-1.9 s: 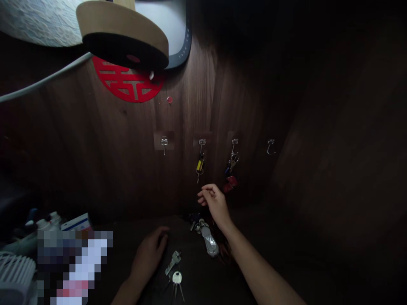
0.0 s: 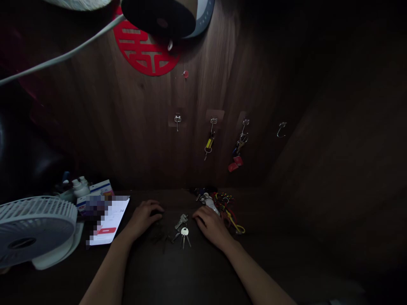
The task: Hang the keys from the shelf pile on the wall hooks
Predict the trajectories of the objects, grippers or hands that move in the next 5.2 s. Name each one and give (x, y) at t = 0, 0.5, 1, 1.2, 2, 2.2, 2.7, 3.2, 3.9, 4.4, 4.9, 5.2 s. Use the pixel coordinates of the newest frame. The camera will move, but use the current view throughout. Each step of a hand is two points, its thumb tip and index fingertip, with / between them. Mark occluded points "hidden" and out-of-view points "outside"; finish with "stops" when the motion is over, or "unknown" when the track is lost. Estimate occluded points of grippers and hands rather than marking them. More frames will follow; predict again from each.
small dark keys on ring: (159, 215) (159, 208) (180, 214) (183, 216) (184, 215) (187, 213) (188, 213) (205, 198) (214, 141) (213, 141) (211, 145) (211, 144)
left hand: (161, 215)/(164, 213) (163, 199)/(163, 202) (182, 203)/(180, 209) (184, 204)/(185, 207) (185, 207)/(187, 204) (187, 207)/(189, 202) (189, 208)/(190, 205) (179, 201)/(180, 199) (179, 207)/(182, 205) (182, 210)/(185, 209) (183, 210)/(186, 212) (182, 210)/(186, 213)
right hand: (197, 217)/(192, 220) (197, 215)/(191, 218) (187, 217)/(185, 213) (188, 214)/(187, 216) (198, 203)/(197, 210) (196, 205)/(194, 213) (196, 211)/(191, 212) (207, 193)/(205, 196) (218, 129)/(216, 133) (217, 132)/(216, 134) (212, 134)/(212, 133) (212, 133)/(212, 133)

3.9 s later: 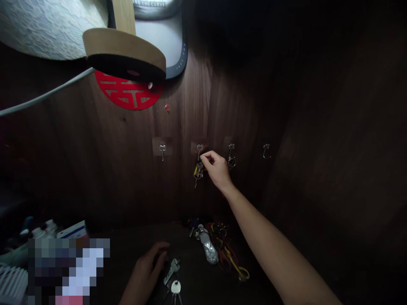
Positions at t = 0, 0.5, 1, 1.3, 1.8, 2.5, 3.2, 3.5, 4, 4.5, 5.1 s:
brass keys on ring: outside outside outside outside outside outside outside (128, 296) (156, 278) (168, 276) (171, 268)
left hand: (165, 253)/(170, 248) (169, 256)/(174, 254) (170, 256)/(175, 258) (170, 257)/(175, 259) (167, 258)/(172, 258) (152, 249)/(156, 245) (133, 287)/(147, 270) (144, 266)/(144, 272) (161, 249)/(163, 255) (169, 255)/(170, 264) (177, 271)/(176, 250)
right hand: (202, 157)/(201, 160) (202, 159)/(202, 162) (197, 162)/(198, 161) (197, 161)/(198, 161) (207, 187)/(202, 186) (185, 271)/(179, 273) (187, 270)/(178, 273) (186, 270)/(178, 272) (183, 260)/(177, 249) (178, 267)/(172, 258) (183, 262)/(180, 255)

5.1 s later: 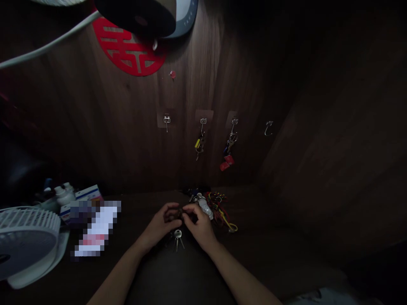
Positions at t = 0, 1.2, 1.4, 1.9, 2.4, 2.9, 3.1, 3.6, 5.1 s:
brass keys on ring: (177, 213) (179, 217) (181, 216) (198, 188) (206, 140) (203, 144) stops
left hand: (181, 220)/(180, 208) (177, 213)/(180, 209) (175, 212)/(177, 208) (164, 209)/(167, 206) (165, 210)/(169, 210) (166, 210)/(169, 210) (165, 210)/(169, 210) (159, 213)/(163, 213) (160, 218)/(167, 212)
right hand: (185, 215)/(183, 211) (185, 215)/(182, 214) (190, 210)/(186, 211) (201, 180)/(200, 182) (206, 130)/(204, 132) (205, 137)/(204, 145) (207, 149)/(205, 153) (187, 206)/(183, 208) (185, 215)/(180, 217)

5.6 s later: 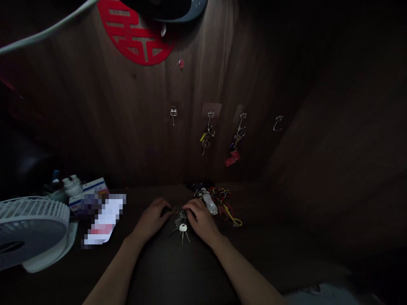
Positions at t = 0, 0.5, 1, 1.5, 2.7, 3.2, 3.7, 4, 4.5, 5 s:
bronze key bunch on ring: (170, 213) (175, 210) (176, 208) (181, 206) (186, 210) (184, 207) (185, 207) (198, 197) (211, 144) (210, 132)
left hand: (170, 213)/(173, 209) (172, 211)/(174, 214) (173, 204)/(175, 208) (178, 204)/(179, 208) (185, 208)/(188, 209) (183, 206)/(188, 206) (179, 204)/(182, 201) (173, 199)/(173, 198) stops
right hand: (188, 211)/(181, 210) (183, 216)/(175, 215) (186, 212)/(178, 210) (188, 206)/(183, 203) (191, 197)/(190, 204) (191, 202)/(186, 198) (192, 202)/(191, 203) (200, 189)/(198, 192) (214, 135)/(214, 138) (211, 123)/(213, 123)

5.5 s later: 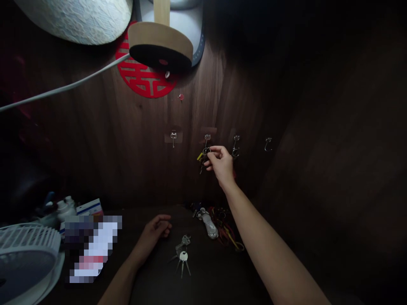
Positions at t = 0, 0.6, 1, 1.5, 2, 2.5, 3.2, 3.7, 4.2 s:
silver keys on small ring: (183, 242) (183, 242) (183, 242) (183, 242) (183, 242) (183, 242) (177, 236) (178, 237) (183, 235)
left hand: (170, 221)/(171, 219) (170, 223)/(171, 220) (169, 223)/(171, 220) (168, 224)/(169, 220) (171, 228)/(173, 226) (181, 242)/(190, 234) (178, 237)/(179, 227) (180, 231)/(178, 222) (181, 231)/(180, 224)
right hand: (208, 153)/(210, 149) (203, 155)/(209, 154) (206, 165)/(211, 162) (205, 201)/(205, 198) (202, 228)/(198, 228) (194, 241)/(189, 241) (192, 241)/(184, 242) (186, 238)/(182, 228) (188, 233)/(187, 236)

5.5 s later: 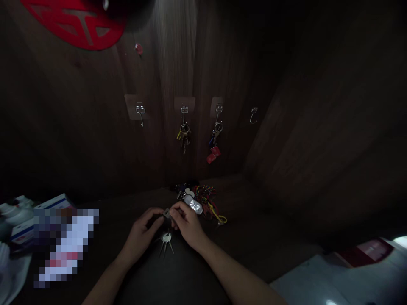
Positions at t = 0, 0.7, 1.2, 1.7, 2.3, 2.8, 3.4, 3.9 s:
silver keys on small ring: (167, 215) (151, 214) (152, 215) (152, 216) (154, 218) (163, 213) (166, 215) (165, 220)
metal key ring: hidden hidden (210, 187) (208, 185) (195, 193) (179, 199) (165, 206) (164, 213)
left hand: (163, 218)/(167, 215) (155, 207)/(148, 213) (154, 209)/(147, 215) (154, 209)/(148, 215) (155, 207)/(155, 214) (157, 211)/(161, 203) (163, 217)/(166, 207) (164, 216)/(163, 209)
right hand: (170, 209)/(170, 215) (215, 188)/(213, 190) (210, 186)/(210, 190) (211, 180)/(210, 184) (197, 188)/(197, 191) (183, 200)/(180, 201) (168, 214)/(165, 206) (168, 213)/(164, 213)

